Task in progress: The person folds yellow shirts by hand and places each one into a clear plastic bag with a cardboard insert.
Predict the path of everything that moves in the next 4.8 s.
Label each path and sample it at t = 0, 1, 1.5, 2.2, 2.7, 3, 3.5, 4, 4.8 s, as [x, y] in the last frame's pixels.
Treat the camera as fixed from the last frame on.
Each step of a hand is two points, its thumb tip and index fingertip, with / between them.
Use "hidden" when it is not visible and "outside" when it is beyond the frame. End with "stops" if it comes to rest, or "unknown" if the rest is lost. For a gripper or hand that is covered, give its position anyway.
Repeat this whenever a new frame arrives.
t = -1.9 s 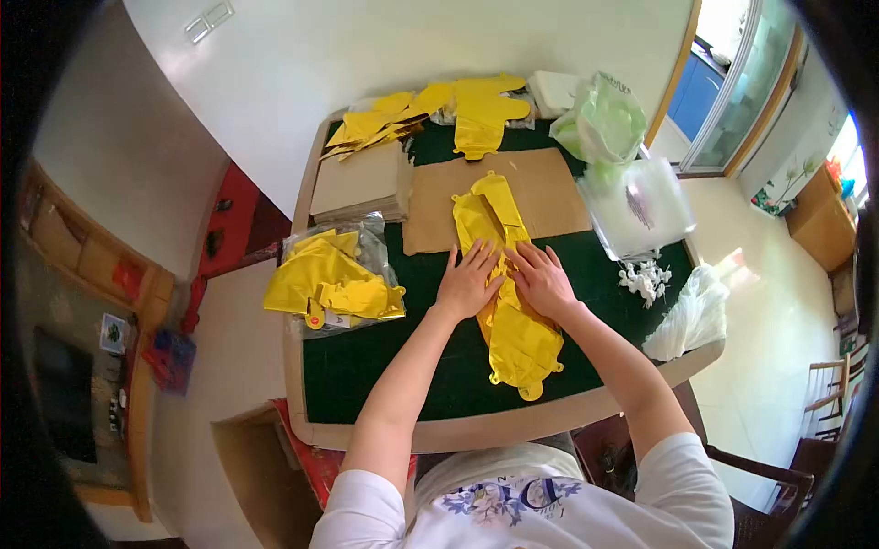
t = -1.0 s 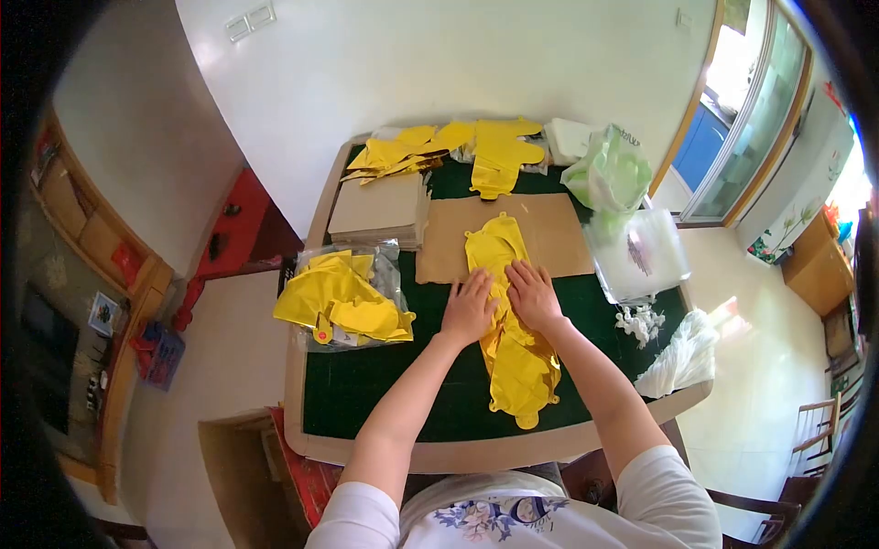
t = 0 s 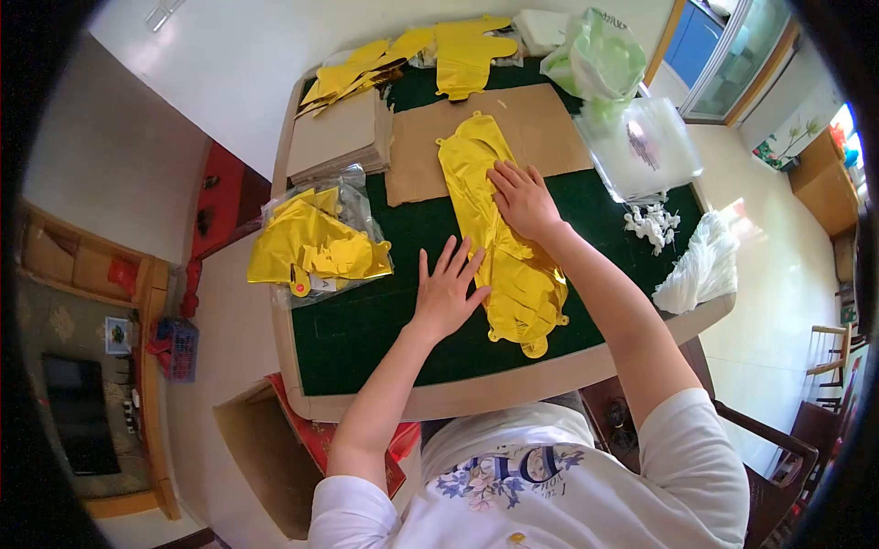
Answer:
yellow foil shirt: [501, 236] [502, 229] [500, 227] [501, 228] [501, 229] [491, 203] [492, 206] stops
grey cardboard insert: [334, 133] [334, 133] [336, 134] [335, 133] [330, 133] [472, 269] [481, 276] stops
left hand: [485, 290]/[478, 252] [384, 209]/[383, 185] [348, 169]/[355, 158] [360, 165]/[359, 159] [360, 150]/[362, 133] [506, 330]/[519, 309] [490, 315]/[492, 279] [518, 306]/[523, 270] [517, 306]/[520, 269]

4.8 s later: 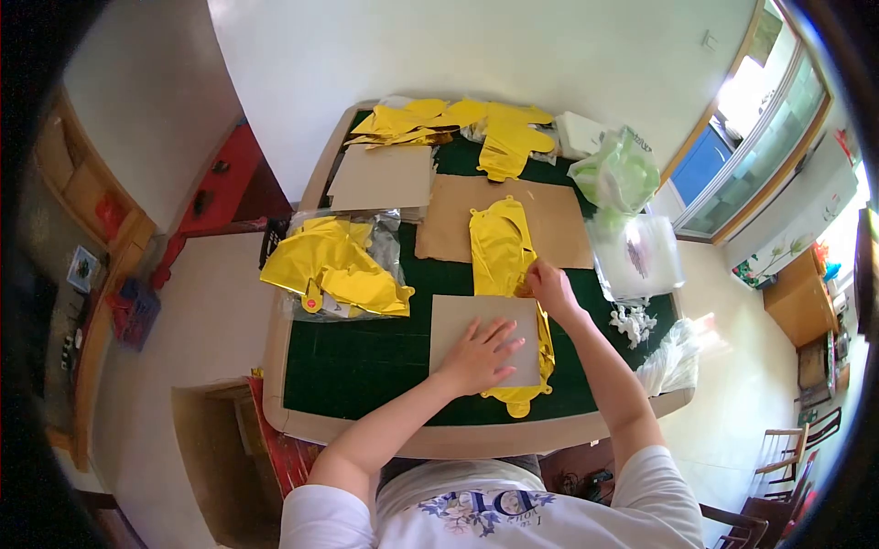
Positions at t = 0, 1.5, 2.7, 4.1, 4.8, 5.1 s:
yellow foil shirt: [508, 285] [560, 281] stops
left hand: [511, 371]/[520, 340] [499, 290]/[494, 286] [487, 293]/[483, 290] [478, 292]/[473, 291] [480, 283]/[475, 283] [513, 290]/[509, 288]
right hand: [527, 280]/[527, 277] [514, 324]/[514, 318] stops

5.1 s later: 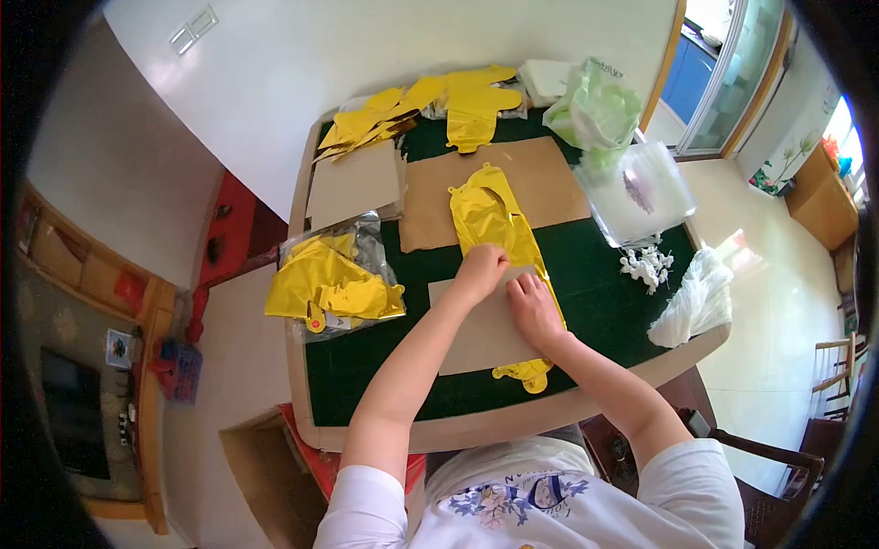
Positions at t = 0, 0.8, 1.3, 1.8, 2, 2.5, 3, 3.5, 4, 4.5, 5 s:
left hand: [506, 262]/[502, 261] [506, 266]/[502, 266] [487, 250]/[483, 249] [483, 274]/[481, 272] [507, 264]/[502, 261] [502, 255]/[498, 255] [480, 268]/[474, 267] [485, 277]/[481, 271] [413, 249]/[406, 250] [448, 286]/[445, 282] [477, 266]/[475, 266]

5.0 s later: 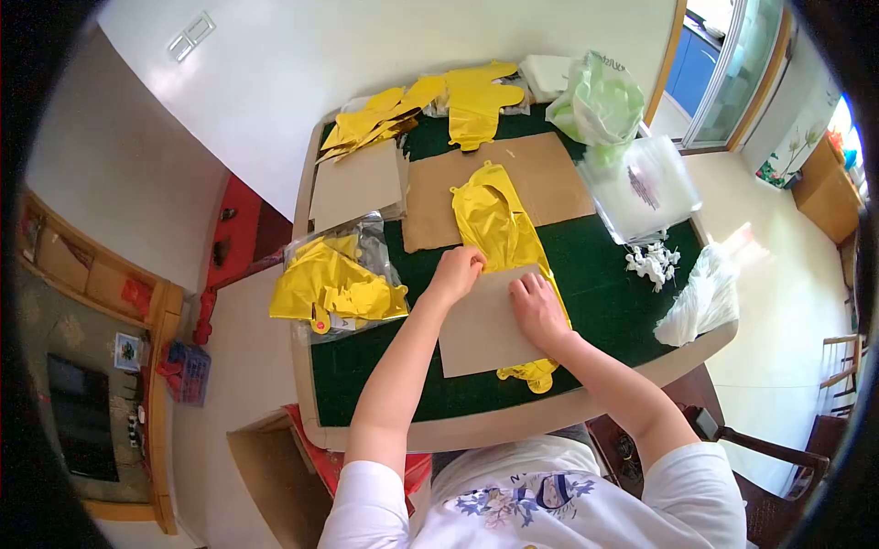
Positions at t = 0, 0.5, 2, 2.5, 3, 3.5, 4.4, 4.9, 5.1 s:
grey cardboard insert: [492, 321] [491, 321] [492, 324] [491, 320] [490, 322] [492, 322] [492, 321] [491, 323] [468, 332]
small cardboard punch-out scrap: hidden hidden [483, 273] [482, 272] hidden hidden hidden hidden [211, 350]
left hand: [480, 265]/[478, 265] [487, 276]/[483, 273] [484, 272]/[486, 266] [479, 264]/[470, 264] [491, 269]/[480, 269] [487, 269]/[481, 269] [514, 260]/[509, 261] [390, 331]/[389, 327] [231, 353]/[230, 355]
right hand: [516, 298]/[515, 291] [515, 297]/[514, 290] [517, 298]/[515, 291] [516, 298]/[515, 289] [516, 298]/[515, 290] [516, 298]/[515, 290] [517, 298]/[517, 290] [531, 279]/[529, 273] [441, 325]/[440, 321]

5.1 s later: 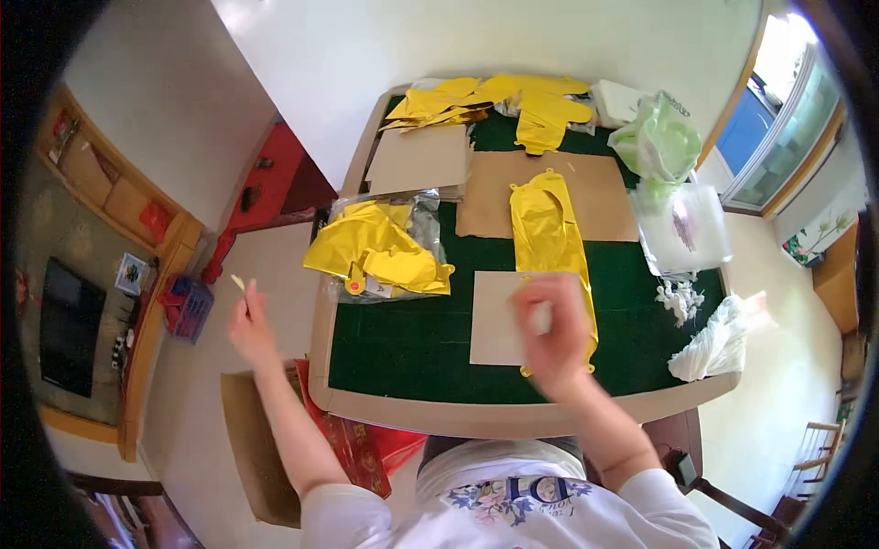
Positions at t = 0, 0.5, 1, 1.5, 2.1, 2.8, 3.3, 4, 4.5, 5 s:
yellow foil shirt: [552, 261] [552, 261] [552, 261] [552, 261] [552, 261] [552, 261] [545, 235] [545, 232] [546, 230] [556, 234]
grey cardboard insert: [519, 318] [519, 318] [537, 314] [554, 294] [551, 291] [550, 290] [558, 290] stops
left hand: [260, 291]/[256, 293] [403, 340]/[399, 329] [541, 374]/[553, 342] [557, 356]/[566, 324] [552, 313]/[554, 285] unknown
right hand: [508, 302]/[513, 296] [548, 282]/[543, 270] [604, 313]/[598, 295] [609, 311]/[607, 291] [595, 304]/[593, 284] [596, 303]/[594, 284] [582, 222]/[587, 222] [567, 214]/[573, 219] [557, 210]/[560, 213] [570, 217]/[575, 218]

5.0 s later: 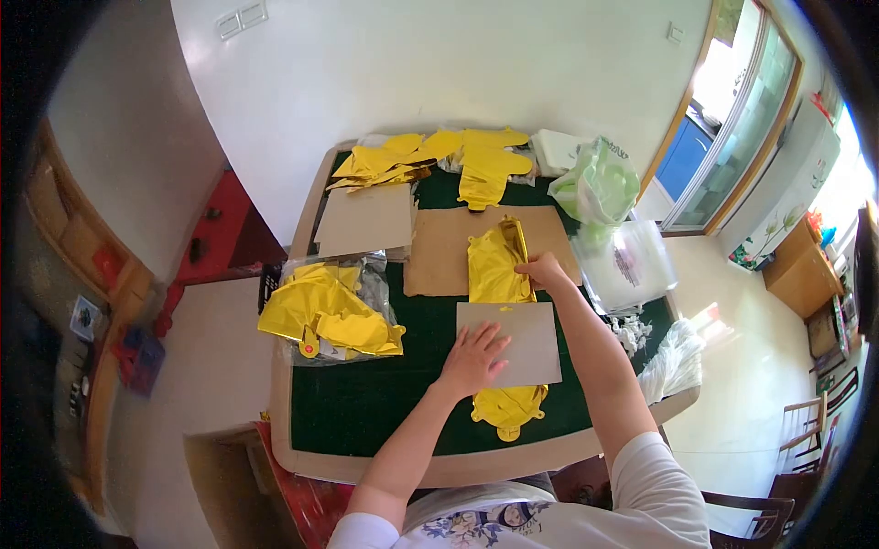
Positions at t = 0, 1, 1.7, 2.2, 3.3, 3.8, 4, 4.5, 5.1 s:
yellow foil shirt: [501, 287] [505, 284] [517, 355] [519, 360] [519, 360] [520, 364] [519, 364] [518, 365] [512, 336]
grey cardboard insert: [508, 344] [508, 338] [508, 339] [507, 342] [507, 342] [507, 341] [507, 341] [523, 349] [539, 395]
left hand: [503, 364]/[507, 337] [505, 359]/[505, 333] [505, 361]/[500, 330] [480, 347]/[484, 333] [486, 327]/[481, 303] [485, 329]/[481, 305] [484, 329]/[481, 304] [484, 328]/[481, 304] [489, 304]/[482, 297]
right hand: [514, 269]/[518, 269] [522, 270]/[519, 265] [549, 315]/[538, 305] [528, 324]/[521, 309] [536, 316]/[532, 298] [540, 306]/[550, 297] [548, 306]/[557, 304] [560, 335]/[567, 333] [585, 371]/[587, 370]

